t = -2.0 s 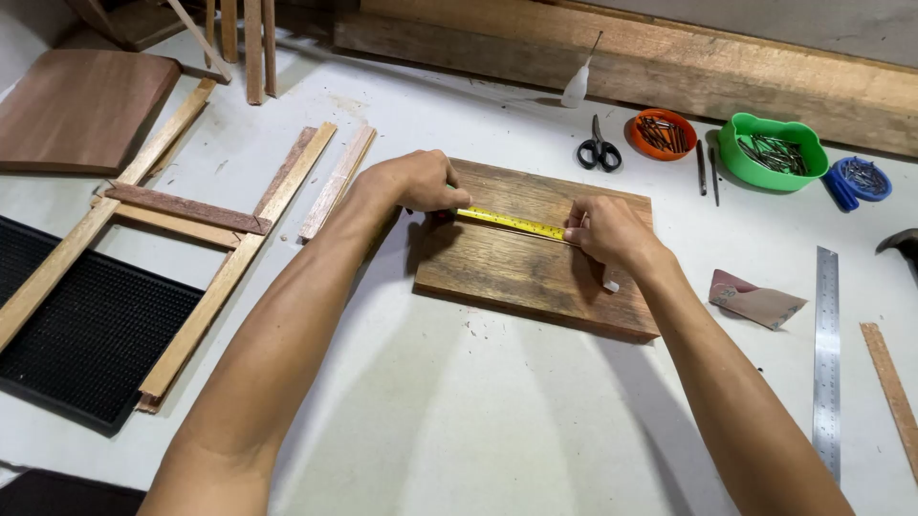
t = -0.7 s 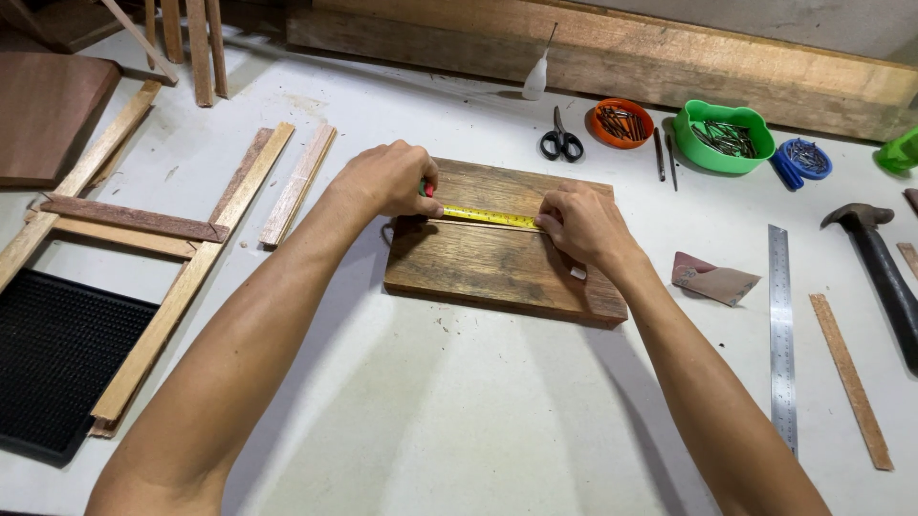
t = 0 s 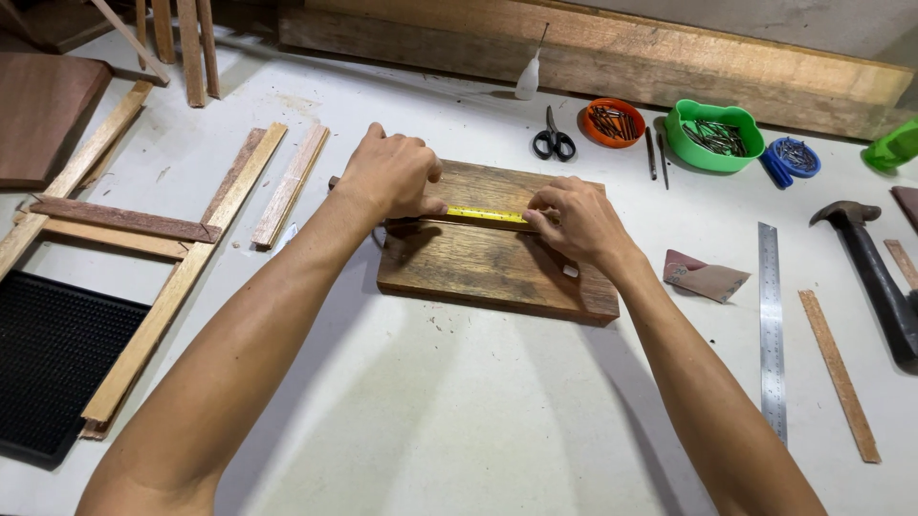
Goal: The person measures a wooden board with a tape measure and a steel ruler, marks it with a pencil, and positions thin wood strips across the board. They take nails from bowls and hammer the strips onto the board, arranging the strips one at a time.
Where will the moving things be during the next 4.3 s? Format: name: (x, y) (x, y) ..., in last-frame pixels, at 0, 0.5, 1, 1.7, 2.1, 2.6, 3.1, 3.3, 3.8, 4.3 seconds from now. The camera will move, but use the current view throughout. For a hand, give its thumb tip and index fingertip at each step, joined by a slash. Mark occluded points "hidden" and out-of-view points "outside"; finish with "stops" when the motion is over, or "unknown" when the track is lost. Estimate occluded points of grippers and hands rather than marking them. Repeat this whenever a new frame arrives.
green and black tape measure: (448, 209) (391, 189) (380, 194) (383, 188) (384, 190) (378, 188) (382, 190) (377, 187) (416, 193) (409, 191)
left hand: (442, 217)/(429, 186) (556, 258)/(550, 245) (567, 264)/(560, 263) (486, 216)/(478, 222) (492, 211)/(477, 218) (489, 206)/(486, 213) (502, 245)/(507, 224) (475, 226)/(477, 201) (411, 216)/(410, 191) (409, 203)/(392, 188)
right hand: (527, 215)/(535, 212) (593, 251)/(592, 248) (586, 273)/(585, 269) (510, 218)/(512, 213) (510, 219)/(510, 215) (509, 220)/(508, 218) (506, 221)/(510, 216) (506, 222)/(511, 216) (509, 220)/(509, 212) (525, 200)/(543, 209)

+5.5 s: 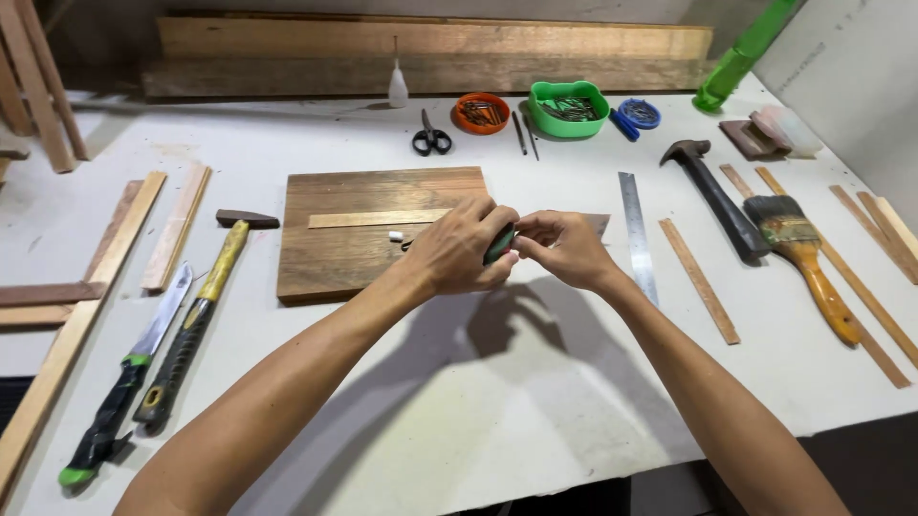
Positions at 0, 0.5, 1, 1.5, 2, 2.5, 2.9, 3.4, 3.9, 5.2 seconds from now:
green and black tape measure: (501, 244) (570, 186) (569, 188) (568, 189) (547, 187) stops
steel ruler: (637, 238) (637, 238) (637, 238) (637, 238) (637, 238) (637, 238) (655, 257) (658, 258) (669, 223) (369, 274)
left hand: (510, 261)/(509, 223) (581, 203)/(571, 172) (582, 184)/(569, 177) (569, 187)/(568, 172) (645, 262)/(631, 224) (650, 273)/(625, 241) (655, 266)/(630, 240) (659, 263)/(638, 232) (675, 206)/(658, 182) (366, 244)/(361, 213)
right hand: (516, 243)/(511, 231) (586, 183)/(585, 167) (582, 186)/(580, 172) (611, 183)/(602, 178) (664, 231)/(664, 212) (672, 235)/(659, 232) (658, 211)/(662, 225) (649, 212)/(654, 217) (676, 175)/(675, 183) (394, 245)/(396, 232)

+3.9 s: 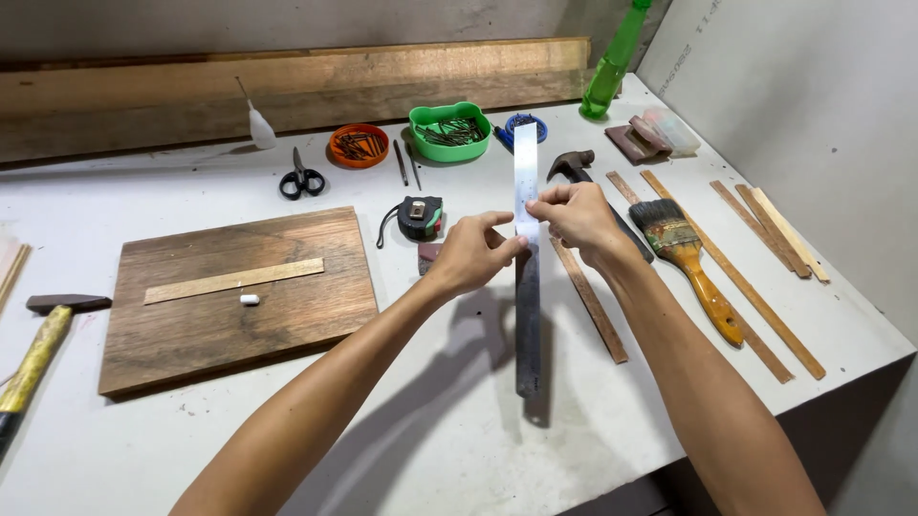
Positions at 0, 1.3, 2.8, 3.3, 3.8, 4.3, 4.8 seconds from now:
steel ruler: (526, 258) (165, 379) (198, 366) (193, 367) (197, 368) (201, 366) (205, 367)
small white chalk piece: (250, 300) (228, 319) (227, 311) (236, 297) (237, 289) (235, 300) (241, 307)
left hand: (525, 241)/(512, 215) (187, 333)/(187, 294) (218, 340)/(207, 281) (216, 341)/(206, 287) stops
right hand: (530, 205)/(532, 212) (233, 324)/(238, 306) (235, 313)/(236, 308) (236, 301)/(238, 292) (236, 291)/(238, 283) (241, 304)/(237, 300) (246, 305)/(245, 298)

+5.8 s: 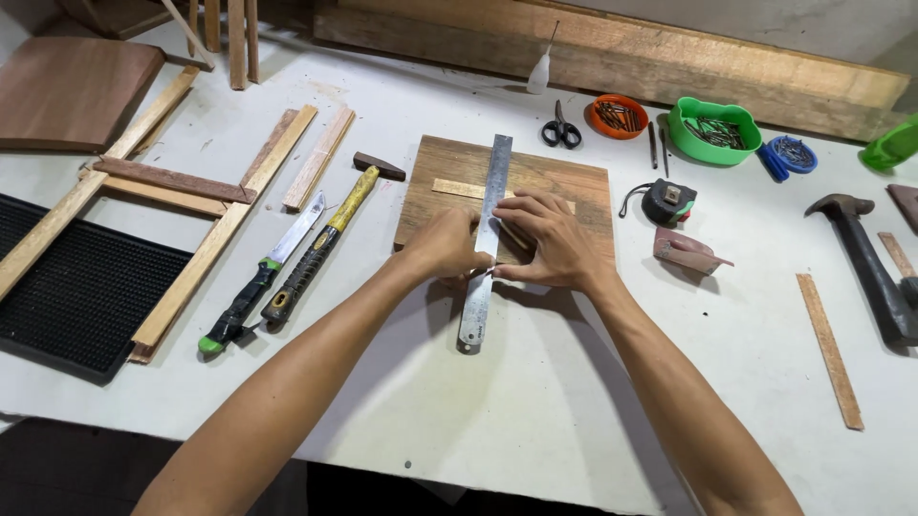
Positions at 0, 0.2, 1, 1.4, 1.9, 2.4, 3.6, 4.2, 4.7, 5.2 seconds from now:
steel ruler: (486, 244) (487, 241) (705, 229) (773, 270) (768, 281) (758, 284) stops
small white chalk piece: hidden hidden (532, 206) (532, 206) (532, 206) (532, 206) (510, 203) (601, 216) (650, 240) (645, 244)
thin light wood strip: (505, 196) (505, 196) (505, 196) (505, 196) (505, 196) (505, 196) (505, 196) (505, 196) (505, 196) (526, 198)
left hand: (486, 264)/(475, 229) (486, 268)/(475, 221) (700, 260)/(696, 241) (784, 291)/(768, 276) (772, 309)/(751, 299) (752, 307)/(734, 298) (508, 212)/(497, 204) (596, 215)/(591, 210) (653, 247)/(646, 237) (529, 201)/(528, 180)
right hand: (495, 277)/(496, 215) (496, 280)/(497, 220) (704, 279)/(731, 213) (754, 331)/(795, 254) (746, 337)/(778, 267) (760, 323)/(779, 278) (517, 213)/(520, 202) (607, 215)/(611, 212) (655, 248)/(662, 239) (561, 208)/(566, 192)

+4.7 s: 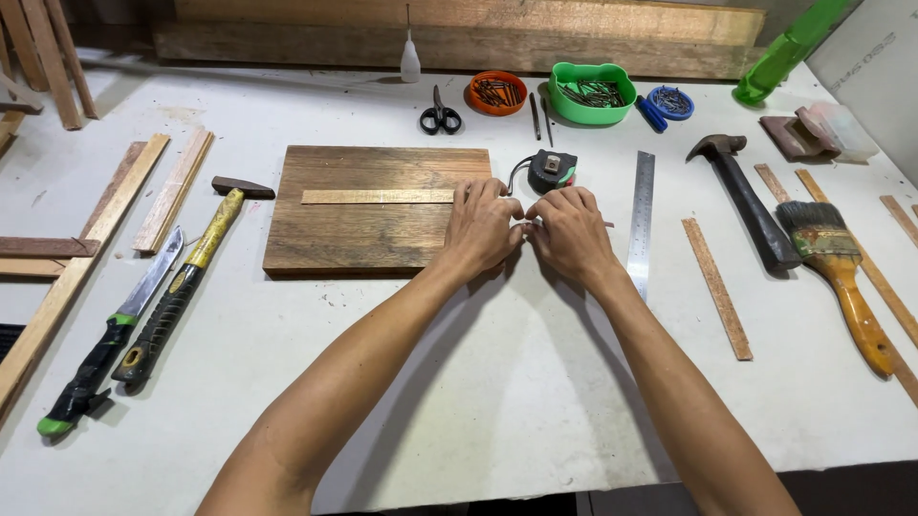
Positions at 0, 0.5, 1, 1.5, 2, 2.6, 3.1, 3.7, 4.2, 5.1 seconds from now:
thin light wood strip: (384, 196) (394, 201) (403, 200) (277, 203) (126, 196) (149, 187) (179, 199) (218, 279) (181, 280) (372, 183)
pale pinkish wood strip: (172, 189) (172, 189) (172, 189) (172, 189) hidden hidden (251, 213) (286, 290) (266, 279) (266, 279)
tan wood strip: (184, 192) (184, 192) (184, 192) (184, 192) hidden hidden (202, 208) (227, 308) (209, 313) (209, 313)
left hand: (525, 228)/(518, 219) (395, 204)/(392, 182) (373, 189)/(375, 188) (260, 237)/(250, 228) (128, 216)/(108, 201) (159, 209)/(148, 217) (182, 207)/(185, 215) (227, 302)/(209, 313) (210, 307)/(176, 309) (363, 197)/(361, 192)
right hand: (528, 228)/(533, 218) (427, 206)/(430, 188) (440, 199)/(445, 190) (314, 191)/(324, 186) (178, 200)/(162, 165) (171, 213)/(172, 174) (207, 180)/(219, 170) (246, 262)/(255, 243) (245, 268)/(245, 248) (420, 197)/(422, 183)

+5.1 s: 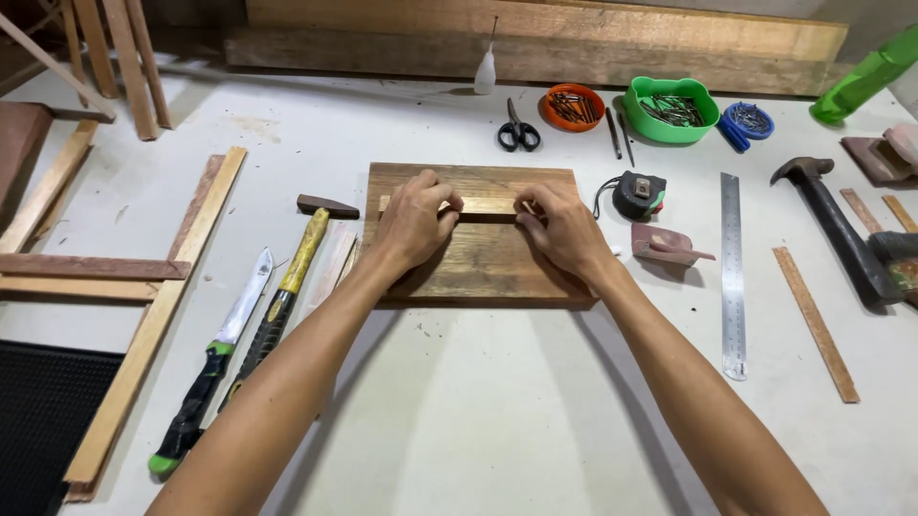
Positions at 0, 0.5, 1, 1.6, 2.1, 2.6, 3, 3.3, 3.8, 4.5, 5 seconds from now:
thin light wood strip: (473, 205) (483, 201) (425, 209) (438, 225) (438, 225) (451, 209) (459, 204) (453, 201) (471, 202) (455, 196) (450, 195)
pale pinkish wood strip: (331, 269) (331, 269) (331, 269) (340, 286) (340, 264) (451, 271) (449, 260) (404, 263) (389, 266) (409, 272) (406, 273)
left hand: (458, 217)/(456, 211) (463, 211)/(463, 213) (387, 233)/(377, 232) (311, 332)/(282, 336) (304, 315)/(291, 312) (444, 278)/(428, 266) (446, 256)/(432, 232) (405, 255)/(387, 224) (383, 260)/(366, 210) (397, 256)/(384, 224) (396, 255)/(380, 224)
right hand: (519, 220)/(520, 204) (529, 211)/(531, 210) (471, 235)/(479, 225) (322, 288)/(318, 272) (336, 278)/(337, 259) (472, 228)/(475, 214) (475, 213)/(476, 202) (466, 211)/(469, 193) (425, 200)/(434, 191) (415, 199)/(411, 184) (410, 199)/(406, 183)

